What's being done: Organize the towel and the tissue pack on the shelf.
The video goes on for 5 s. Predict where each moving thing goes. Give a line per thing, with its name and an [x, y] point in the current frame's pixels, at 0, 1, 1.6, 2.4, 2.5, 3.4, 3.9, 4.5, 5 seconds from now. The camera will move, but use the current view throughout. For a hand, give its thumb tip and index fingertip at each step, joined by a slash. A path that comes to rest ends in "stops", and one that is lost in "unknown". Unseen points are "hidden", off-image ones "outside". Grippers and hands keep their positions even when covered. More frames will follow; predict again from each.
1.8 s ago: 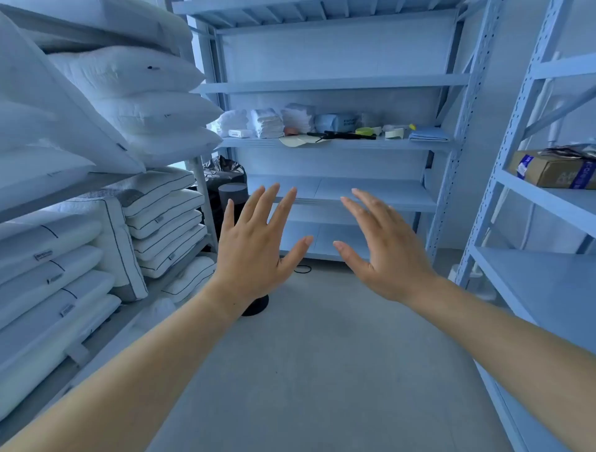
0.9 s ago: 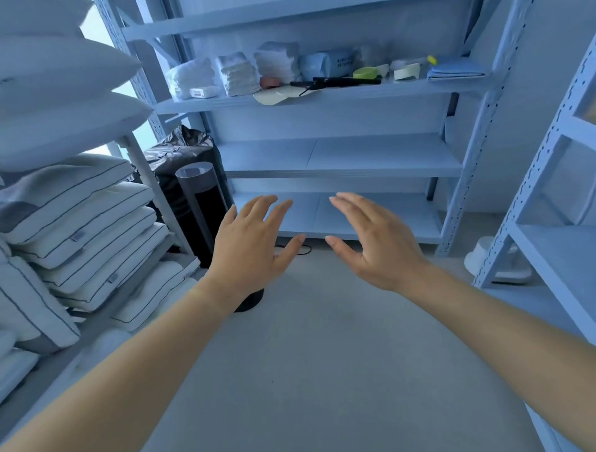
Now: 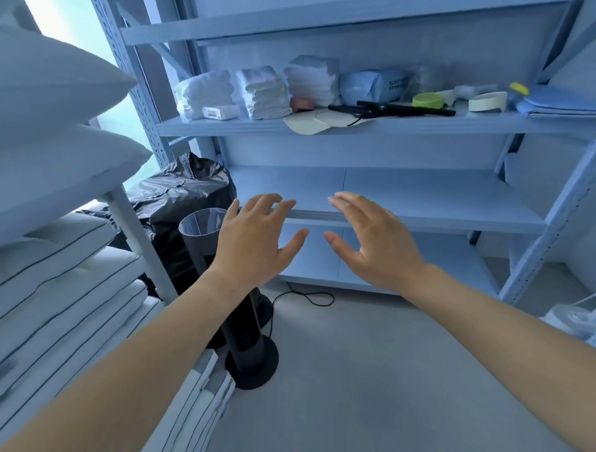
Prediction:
left hand: [304, 227]/[289, 206] [308, 126]/[298, 125] [270, 104]/[265, 101] [265, 105]/[261, 95] [265, 107]/[261, 97] [221, 98]/[215, 91] [201, 96]/[198, 89] [196, 99]/[189, 84] [196, 105]/[191, 87]
right hand: [327, 231]/[332, 201] [315, 122]/[314, 113] [275, 104]/[276, 98] [271, 102]/[271, 92] [271, 102]/[270, 93] [225, 98]/[222, 88] [204, 96]/[201, 85] [206, 92]/[200, 78] [207, 98]/[200, 83]

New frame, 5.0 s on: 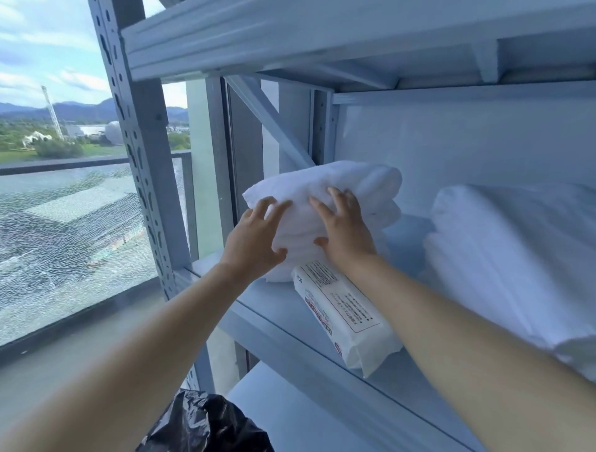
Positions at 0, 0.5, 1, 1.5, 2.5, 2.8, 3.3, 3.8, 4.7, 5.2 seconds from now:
white tissue pack with red label: [345, 315] [345, 315] [345, 315] [345, 315] [345, 315] [345, 315] [345, 315] [345, 315] [342, 303] [337, 314]
left hand: [284, 249]/[286, 201] [284, 260]/[294, 206] [277, 262]/[291, 206] [296, 258]/[311, 207] [295, 253]/[299, 193] [298, 245]/[313, 197] [295, 244]/[305, 194] [304, 238]/[309, 203] [331, 328]/[347, 283] [305, 331]/[335, 303]
right hand: [319, 234]/[312, 194] [325, 236]/[320, 197] [321, 233]/[312, 195] [339, 226]/[328, 196] [302, 226]/[316, 186] [318, 224]/[328, 189] [321, 235]/[333, 187] [333, 233]/[340, 191] [361, 305]/[362, 311] [351, 334]/[344, 320]

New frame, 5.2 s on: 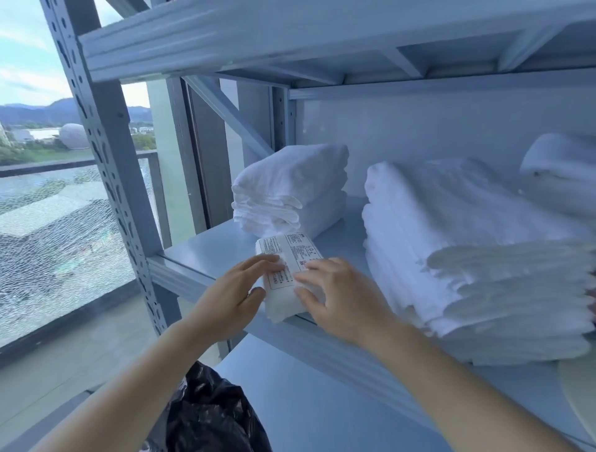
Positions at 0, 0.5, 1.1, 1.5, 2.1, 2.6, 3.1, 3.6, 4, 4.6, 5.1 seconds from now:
white tissue pack with red label: [289, 273] [288, 275] [286, 248] [280, 243] [277, 238] [304, 285] [305, 283] [301, 277] [300, 271] stops
left hand: [261, 287]/[286, 265] [287, 330]/[285, 269] [272, 259]/[271, 229] [262, 196]/[257, 191] [268, 216]/[260, 193] [292, 250]/[300, 234] [291, 261]/[304, 255] [285, 243]/[297, 235] [302, 203]/[314, 196] [488, 235]/[482, 205] [508, 326]/[481, 247]
right hand: [296, 283]/[293, 276] [296, 305]/[288, 275] [299, 250]/[300, 216] [298, 223]/[297, 195] [287, 236]/[283, 188] [310, 252]/[310, 251] [313, 262]/[318, 277] [307, 253]/[304, 245] [314, 187]/[311, 170] [491, 228]/[480, 210] [519, 334]/[522, 243]

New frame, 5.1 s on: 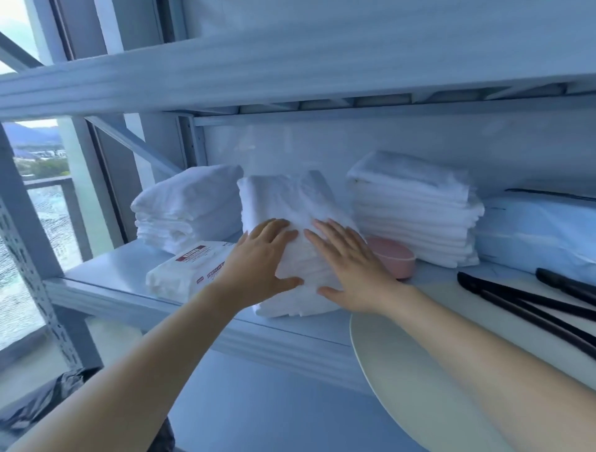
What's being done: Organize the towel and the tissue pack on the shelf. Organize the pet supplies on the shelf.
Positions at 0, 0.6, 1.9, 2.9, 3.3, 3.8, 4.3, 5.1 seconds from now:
left hand: [303, 281]/[292, 233] [284, 287]/[287, 223] [359, 238]/[372, 212] [377, 278]/[385, 256] [382, 276]/[391, 255] [395, 271]/[396, 246] [402, 273]/[400, 240] [390, 246]/[376, 243]
right hand: [315, 286]/[307, 226] [311, 286]/[304, 225] [379, 242]/[381, 216] [404, 277]/[403, 257] [409, 277]/[408, 251] [414, 272]/[409, 248] [421, 264]/[414, 240] [398, 268]/[399, 259]

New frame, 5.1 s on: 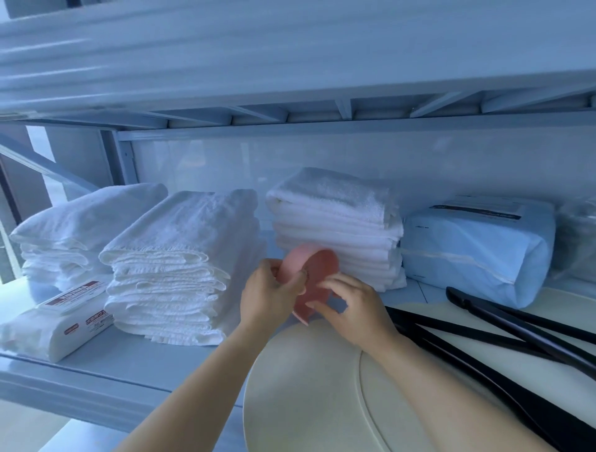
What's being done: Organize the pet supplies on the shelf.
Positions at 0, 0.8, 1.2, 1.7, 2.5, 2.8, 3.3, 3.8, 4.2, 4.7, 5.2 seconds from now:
pink pet bowl: [309, 279] [305, 283] [301, 289] [302, 298] [303, 298] [309, 298] [304, 304] stops
stack of folded white terry towels: [337, 226] [337, 226] [337, 226] [337, 226] [337, 226] [337, 226] [337, 226] [333, 226] [330, 225] [320, 223] [323, 223]
left hand: [301, 275]/[289, 271] [305, 287]/[307, 287] [297, 308]/[292, 293] [295, 316]/[294, 282] [293, 316]/[298, 302] [298, 306]/[299, 291] [352, 247]/[352, 228] [367, 255]/[377, 202] [355, 255]/[373, 216] [313, 241]/[331, 208] [359, 253]/[352, 211]
right hand: [307, 301]/[313, 289] [325, 310]/[325, 316] [322, 310]/[315, 311] [321, 308]/[312, 303] [315, 313]/[315, 294] [322, 284]/[325, 264] [376, 243]/[379, 218] [386, 257]/[390, 210] [377, 255]/[383, 216] [353, 250]/[349, 214] [364, 246]/[366, 202]

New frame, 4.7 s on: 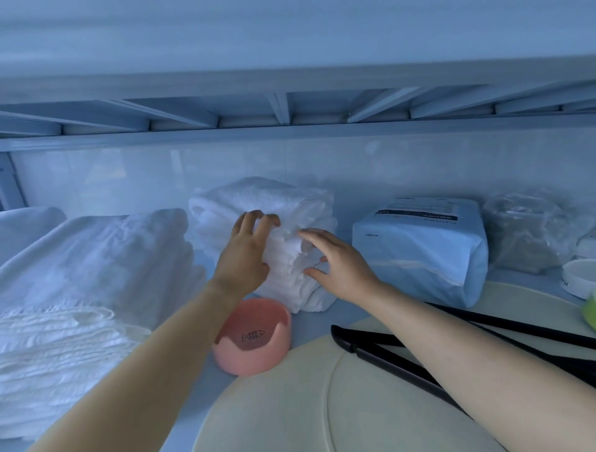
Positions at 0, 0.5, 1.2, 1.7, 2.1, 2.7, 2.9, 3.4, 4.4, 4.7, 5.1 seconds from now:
left hand: [259, 263]/[276, 224] [312, 272]/[300, 225] [243, 257]/[263, 231] [257, 259]/[277, 221] [242, 249]/[266, 226] [253, 254]/[266, 205] [243, 258]/[251, 202] [245, 259]/[260, 214] [240, 262]/[257, 215] [239, 255]/[257, 214] [250, 257]/[257, 211]
right hand: [305, 269]/[297, 229] [316, 262]/[314, 213] [305, 266]/[295, 221] [297, 258]/[292, 223] [291, 265]/[284, 226] [307, 245]/[312, 201] [293, 251]/[291, 191] [293, 260]/[289, 211] [293, 269]/[287, 228] stops

